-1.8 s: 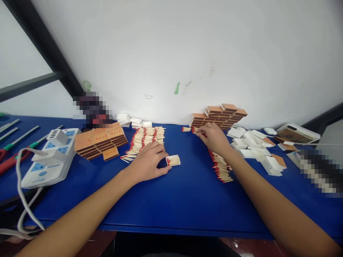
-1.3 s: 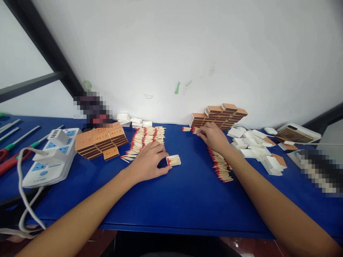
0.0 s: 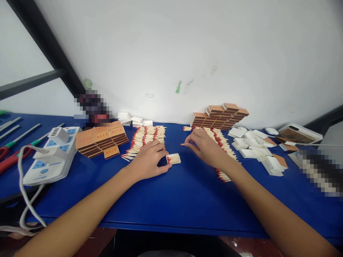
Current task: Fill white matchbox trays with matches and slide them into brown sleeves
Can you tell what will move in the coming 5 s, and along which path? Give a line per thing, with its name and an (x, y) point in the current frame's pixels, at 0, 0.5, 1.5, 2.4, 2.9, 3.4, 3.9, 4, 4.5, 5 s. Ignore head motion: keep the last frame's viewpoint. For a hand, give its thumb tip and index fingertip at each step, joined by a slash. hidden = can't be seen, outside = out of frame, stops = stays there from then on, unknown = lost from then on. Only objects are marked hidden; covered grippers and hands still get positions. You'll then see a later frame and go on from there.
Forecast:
small bunch of red-tipped matches: (187, 128) (187, 128) (187, 128) (187, 128) (186, 129) (185, 132) (185, 140) stops
red-tipped match: (185, 145) (173, 157) hidden hidden hidden hidden hidden hidden hidden hidden
right hand: (186, 143)/(186, 145) (176, 156)/(176, 158) (187, 132)/(186, 133) (174, 154)/(175, 155) (188, 130)/(186, 127) (186, 132)/(184, 132) (188, 143)/(186, 143) (188, 143)/(187, 145) (187, 144)/(185, 144) (187, 144)/(187, 148)

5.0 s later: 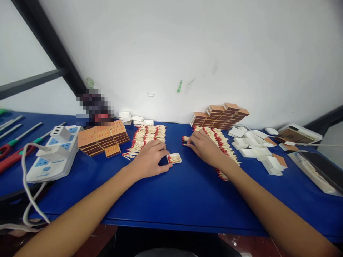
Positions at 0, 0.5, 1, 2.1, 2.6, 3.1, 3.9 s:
red-tipped match: (186, 145) (173, 156) (173, 157) hidden hidden hidden hidden
right hand: (188, 143)/(188, 147) (176, 154)/(176, 158) (179, 155)/(178, 158) (189, 142)/(188, 142) (189, 141)/(187, 142) (189, 136)/(183, 138) (187, 142)/(187, 144)

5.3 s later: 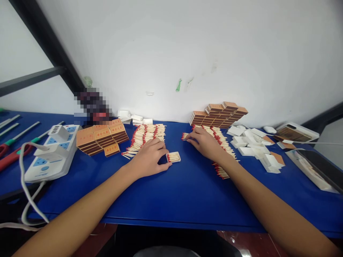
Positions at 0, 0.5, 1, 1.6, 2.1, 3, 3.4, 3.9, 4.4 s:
red-tipped match: hidden (186, 140) (173, 156) hidden hidden hidden hidden hidden hidden
red-tipped match: hidden hidden hidden hidden hidden (185, 142) (185, 142) (182, 145) (173, 156)
right hand: (189, 139)/(186, 140) (188, 139)/(189, 141) (176, 155)/(176, 158) (188, 138)/(187, 140) (185, 141)/(185, 143) (192, 140)/(192, 143) (190, 140)/(190, 143) (185, 144)/(185, 147) (181, 146)/(181, 148)

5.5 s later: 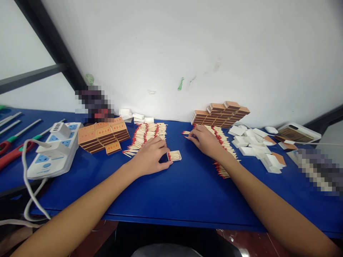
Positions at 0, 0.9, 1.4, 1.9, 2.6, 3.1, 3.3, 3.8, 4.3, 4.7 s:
red-tipped match: hidden hidden hidden hidden hidden hidden (188, 135) (174, 151) hidden hidden
right hand: (189, 136)/(189, 139) (178, 149)/(178, 152) (188, 136)/(184, 135) (188, 135)/(186, 134) (188, 134)/(187, 135) (189, 134)/(189, 136) (189, 134)/(189, 136) (177, 152)/(177, 155) (192, 133)/(191, 135) (188, 132)/(187, 134)

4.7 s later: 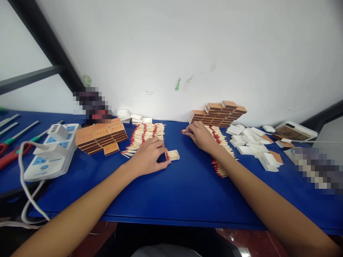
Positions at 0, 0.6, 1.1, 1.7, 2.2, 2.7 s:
red-tipped match: hidden (187, 135) (172, 152) hidden hidden hidden
red-tipped match: hidden hidden hidden (186, 132) (185, 136) (171, 152)
right hand: (186, 132)/(185, 133) (186, 134)/(186, 136) (173, 150)/(172, 154) (187, 132)/(185, 133) (185, 135)/(186, 137) (175, 149)/(174, 151)

